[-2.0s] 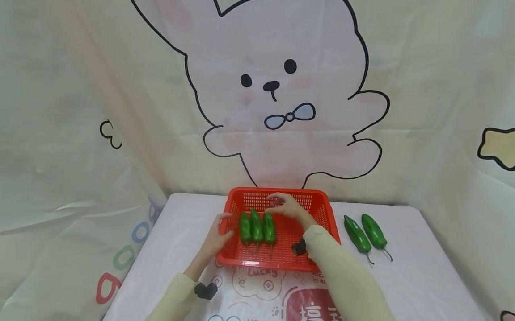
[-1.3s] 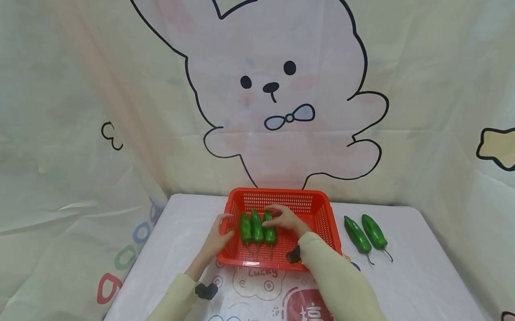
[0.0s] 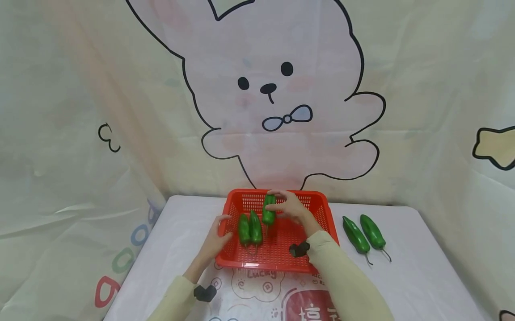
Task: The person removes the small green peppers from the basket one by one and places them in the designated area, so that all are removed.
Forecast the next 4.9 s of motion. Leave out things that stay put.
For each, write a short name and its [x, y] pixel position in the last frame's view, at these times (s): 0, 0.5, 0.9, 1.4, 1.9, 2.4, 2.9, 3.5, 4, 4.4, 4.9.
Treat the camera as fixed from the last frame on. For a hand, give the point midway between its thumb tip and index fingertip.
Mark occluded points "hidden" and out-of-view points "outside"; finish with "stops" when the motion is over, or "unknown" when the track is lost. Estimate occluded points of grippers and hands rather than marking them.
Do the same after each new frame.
small green pepper: [269, 210] [269, 200] [273, 198] [280, 202] [295, 207] [315, 210] [333, 216] [363, 221] [384, 226] [395, 231] [396, 236]
right hand: [270, 202] [275, 192] [279, 189] [286, 193] [304, 194] [324, 198] [342, 203] [373, 210] [393, 215] [399, 221] [399, 226]

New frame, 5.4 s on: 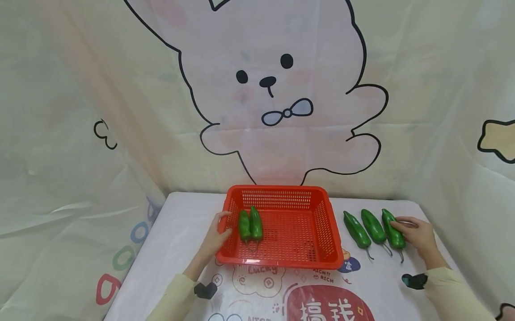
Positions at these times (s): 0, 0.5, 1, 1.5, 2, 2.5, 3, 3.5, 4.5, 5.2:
right hand: [397, 224] [403, 226] [406, 223] [386, 216] [362, 217] [334, 219] [310, 222] [288, 221] [257, 202] [257, 193]

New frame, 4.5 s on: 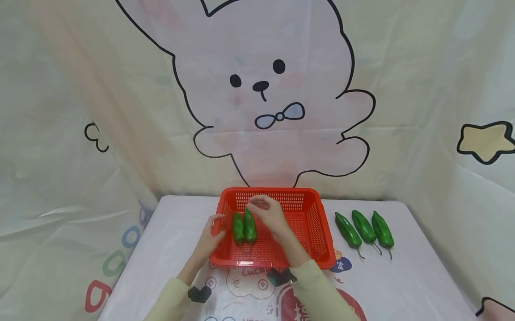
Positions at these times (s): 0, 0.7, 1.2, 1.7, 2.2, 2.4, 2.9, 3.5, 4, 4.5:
small green pepper: [250, 227] [250, 227] [250, 227] [250, 227] [249, 226] [249, 222] [244, 206] [241, 189] [248, 184] [262, 188]
right hand: [251, 204] [251, 195] [249, 212] [246, 217] [247, 219] [248, 214] [247, 197] [248, 178] [256, 173] [271, 177]

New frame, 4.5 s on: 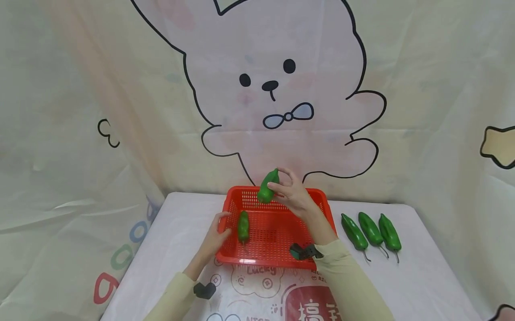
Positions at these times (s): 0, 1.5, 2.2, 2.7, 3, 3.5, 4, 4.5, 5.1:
small green pepper: [268, 187] [314, 204] [344, 222] [362, 234] [374, 238] [397, 234] [409, 230] [411, 234] [404, 234]
right hand: [278, 176] [324, 195] [355, 212] [373, 223] [385, 226] [406, 228] [416, 229] [416, 232] [412, 234]

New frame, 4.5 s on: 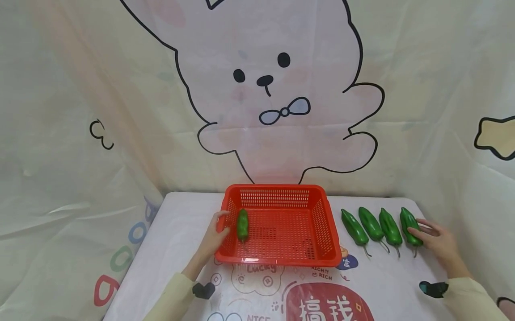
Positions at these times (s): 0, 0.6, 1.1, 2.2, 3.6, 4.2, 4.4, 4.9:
right hand: [416, 227] [413, 228] [416, 227] [368, 207] [303, 184] [280, 182] [272, 182] [253, 185]

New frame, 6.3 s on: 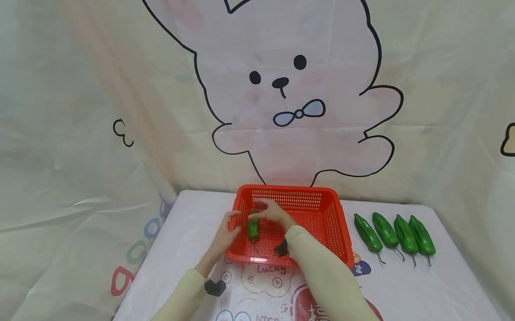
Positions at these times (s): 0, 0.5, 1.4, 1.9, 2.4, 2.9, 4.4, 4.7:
small green pepper: [253, 226] [254, 226] [253, 228] [256, 216] [261, 199] [268, 197] [313, 215] [331, 221]
right hand: [253, 210] [254, 212] [250, 219] [257, 205] [264, 187] [273, 186] [319, 204] [338, 211]

